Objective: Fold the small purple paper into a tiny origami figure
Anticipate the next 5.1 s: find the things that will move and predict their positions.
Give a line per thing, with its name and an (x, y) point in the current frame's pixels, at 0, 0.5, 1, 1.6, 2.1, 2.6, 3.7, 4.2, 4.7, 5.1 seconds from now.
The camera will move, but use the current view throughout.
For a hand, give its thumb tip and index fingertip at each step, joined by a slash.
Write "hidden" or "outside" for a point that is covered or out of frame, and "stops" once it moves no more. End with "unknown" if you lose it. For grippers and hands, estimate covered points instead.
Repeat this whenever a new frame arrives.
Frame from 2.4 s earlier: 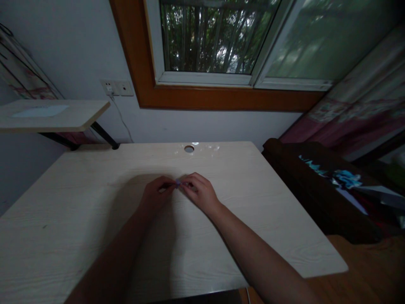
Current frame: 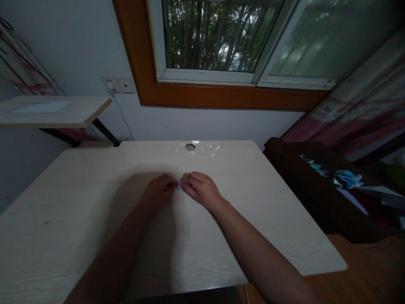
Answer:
right hand: (183, 186)/(183, 185) (184, 185)/(183, 186) (184, 186)/(182, 186) (181, 186)/(180, 183) (181, 184)/(181, 185) (183, 182)/(181, 181) (183, 183)/(181, 181) (184, 183)/(181, 181) (184, 182)/(182, 181) (186, 180)/(184, 177)

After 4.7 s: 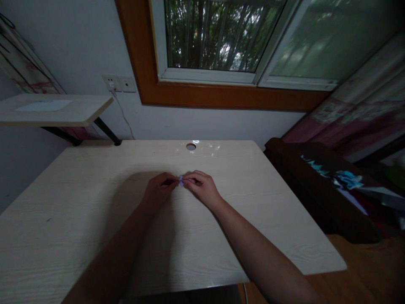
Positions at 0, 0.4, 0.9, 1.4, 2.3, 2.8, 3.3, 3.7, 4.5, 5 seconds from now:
small purple origami paper: (181, 181) (179, 178) (179, 178) (178, 178) (172, 172) (176, 174) (179, 177) stops
left hand: (178, 183)/(176, 182) (176, 181)/(174, 180) (176, 180)/(174, 179) (175, 180)/(174, 179) (167, 174)/(166, 173) (170, 176)/(170, 176) (173, 179)/(174, 178) (172, 178)/(173, 178) (174, 181)/(174, 183) (176, 185)/(179, 184)
right hand: (185, 181)/(182, 180) (186, 179)/(184, 176) (188, 176)/(185, 177) (188, 177)/(185, 176) (197, 168)/(194, 168) (198, 168)/(195, 168) (198, 168)/(194, 169) (192, 175)/(190, 174) (183, 180)/(182, 182) (185, 178)/(183, 181)

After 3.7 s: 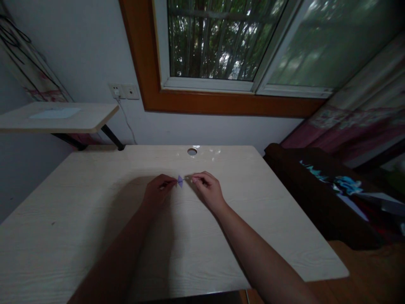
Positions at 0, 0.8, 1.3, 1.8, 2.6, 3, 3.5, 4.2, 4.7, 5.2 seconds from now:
left hand: (174, 183)/(175, 183) (176, 186)/(177, 187) (179, 189)/(181, 189) (180, 191)/(184, 190) (178, 187)/(180, 186) (178, 187)/(181, 186) (177, 187)/(180, 186) (177, 187)/(179, 185) (178, 187)/(180, 186) (176, 185)/(176, 180)
right hand: (194, 179)/(191, 179) (185, 185)/(184, 186) (187, 183)/(185, 186) (189, 182)/(187, 184) (184, 189)/(184, 188) (184, 191)/(184, 189) (185, 190)/(184, 187) (184, 190)/(183, 186) (186, 189)/(183, 188) (190, 186)/(188, 185)

